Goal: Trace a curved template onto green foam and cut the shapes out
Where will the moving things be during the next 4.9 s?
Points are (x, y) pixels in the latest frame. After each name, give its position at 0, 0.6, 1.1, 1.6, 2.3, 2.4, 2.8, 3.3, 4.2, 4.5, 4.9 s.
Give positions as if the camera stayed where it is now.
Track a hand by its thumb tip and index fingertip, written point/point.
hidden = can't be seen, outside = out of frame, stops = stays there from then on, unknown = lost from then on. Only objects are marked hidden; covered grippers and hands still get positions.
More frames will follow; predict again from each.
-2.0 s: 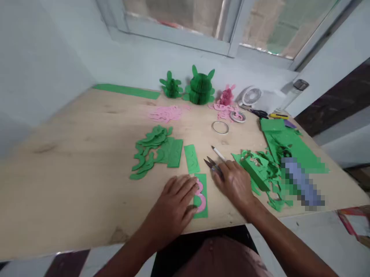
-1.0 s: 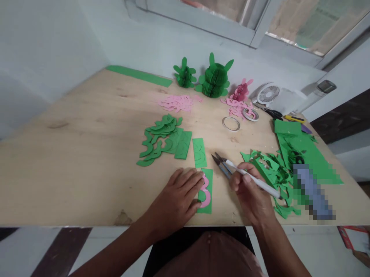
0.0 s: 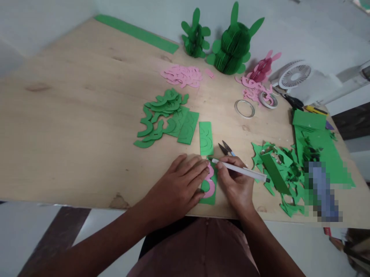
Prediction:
white pen: (239, 170) (236, 169) (237, 171) (238, 174) (240, 177) stops
right hand: (219, 163)/(219, 164) (216, 164)/(215, 163) (218, 165)/(216, 165) (218, 166)/(217, 167) (221, 169)/(219, 169) (221, 169)/(219, 170) (221, 170)/(219, 171) (221, 172)/(219, 172) stops

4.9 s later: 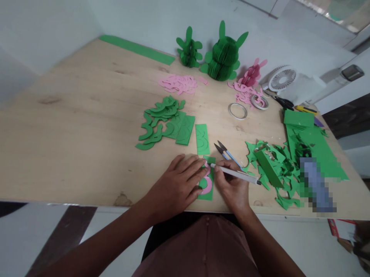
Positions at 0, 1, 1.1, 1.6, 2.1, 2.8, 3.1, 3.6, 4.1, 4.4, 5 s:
white pen: (234, 173) (237, 178) (237, 179) (238, 182) (238, 182) (238, 183) (239, 185) stops
right hand: (217, 167)/(216, 169) (219, 171)/(217, 172) (219, 172)/(218, 172) (220, 174)/(219, 174) (220, 175)/(219, 176) (221, 176)/(219, 176) (221, 177)/(219, 178) (221, 178)/(219, 179) (221, 178)/(220, 180) (221, 180)/(220, 182) (219, 180)/(218, 181)

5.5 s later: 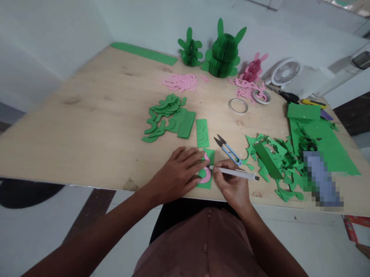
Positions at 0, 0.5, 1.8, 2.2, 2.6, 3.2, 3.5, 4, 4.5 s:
white pen: (233, 172) (233, 171) (236, 178) (238, 180) (238, 181) (238, 184) (239, 185) (240, 200) (222, 206)
right hand: (215, 168)/(214, 170) (215, 168)/(216, 170) (219, 173)/(218, 175) (220, 175)/(218, 177) (220, 177)/(219, 179) (222, 179)/(220, 181) (222, 180)/(220, 183) (224, 184)/(217, 174) (214, 187)/(206, 178)

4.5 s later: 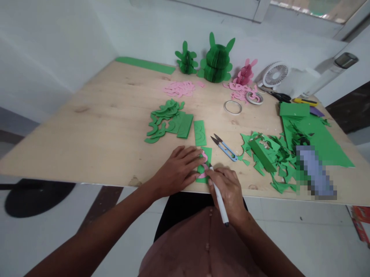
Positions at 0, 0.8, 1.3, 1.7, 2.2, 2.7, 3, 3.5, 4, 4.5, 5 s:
white pen: (218, 196) (235, 189) (225, 187) (222, 188) (222, 189) (221, 189) (222, 190) (224, 191) (226, 190) (229, 189) (232, 188)
right hand: (211, 180)/(203, 172) (216, 177)/(208, 171) (206, 181)/(206, 182) (205, 182)/(203, 182) (204, 183)/(203, 182) (204, 182)/(203, 183) (205, 183)/(204, 183) (206, 184)/(206, 184) (209, 183)/(208, 184) (211, 182)/(211, 184) (213, 181)/(213, 183)

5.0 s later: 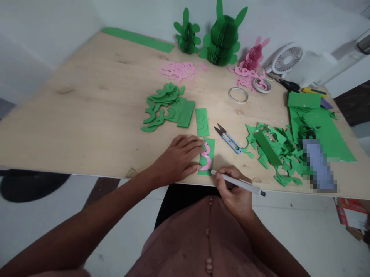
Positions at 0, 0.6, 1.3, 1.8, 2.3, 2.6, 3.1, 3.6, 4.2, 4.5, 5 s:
white pen: (237, 182) (238, 181) (238, 180) (239, 180) (239, 179) (238, 178) (238, 177) (238, 177) (237, 175) (244, 185) (220, 194)
left hand: (199, 165)/(207, 153) (200, 164)/(207, 159) (199, 165)/(207, 160) (200, 165)/(207, 160) (199, 165)/(207, 160) (200, 165)/(208, 160) (199, 165)/(207, 160) (199, 165)/(207, 160) (199, 165)/(207, 161) (200, 165)/(208, 158) (201, 167)/(208, 153)
right hand: (218, 174)/(217, 176) (220, 173)/(219, 175) (221, 172)/(220, 174) (222, 172)/(220, 174) (223, 171)/(221, 173) (224, 170)/(222, 172) (223, 168)/(221, 171) (223, 167)/(221, 170) (222, 166)/(219, 168) (229, 171)/(224, 162) (216, 179)/(206, 167)

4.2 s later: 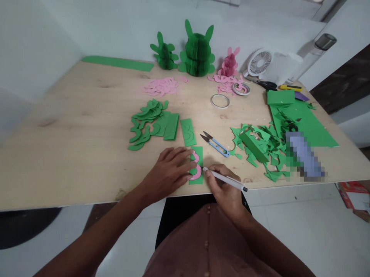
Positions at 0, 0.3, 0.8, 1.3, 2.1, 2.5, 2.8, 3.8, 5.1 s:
white pen: (224, 178) (231, 188) (211, 201) (210, 200) stops
left hand: (189, 175)/(196, 169) (189, 174)/(197, 166) (191, 176)/(195, 162) (188, 170)/(196, 158) (186, 180)/(193, 171) (185, 175)/(192, 165) (195, 172)/(197, 156) (192, 178)/(195, 154) (189, 178)/(193, 151)
right hand: (209, 172)/(207, 174) (216, 176)/(210, 169) (205, 186)/(194, 176) (205, 187)/(195, 179) (205, 187)/(196, 178) (204, 188)/(197, 180) (205, 187)/(196, 179) (204, 188)/(194, 177) (204, 187)/(193, 175)

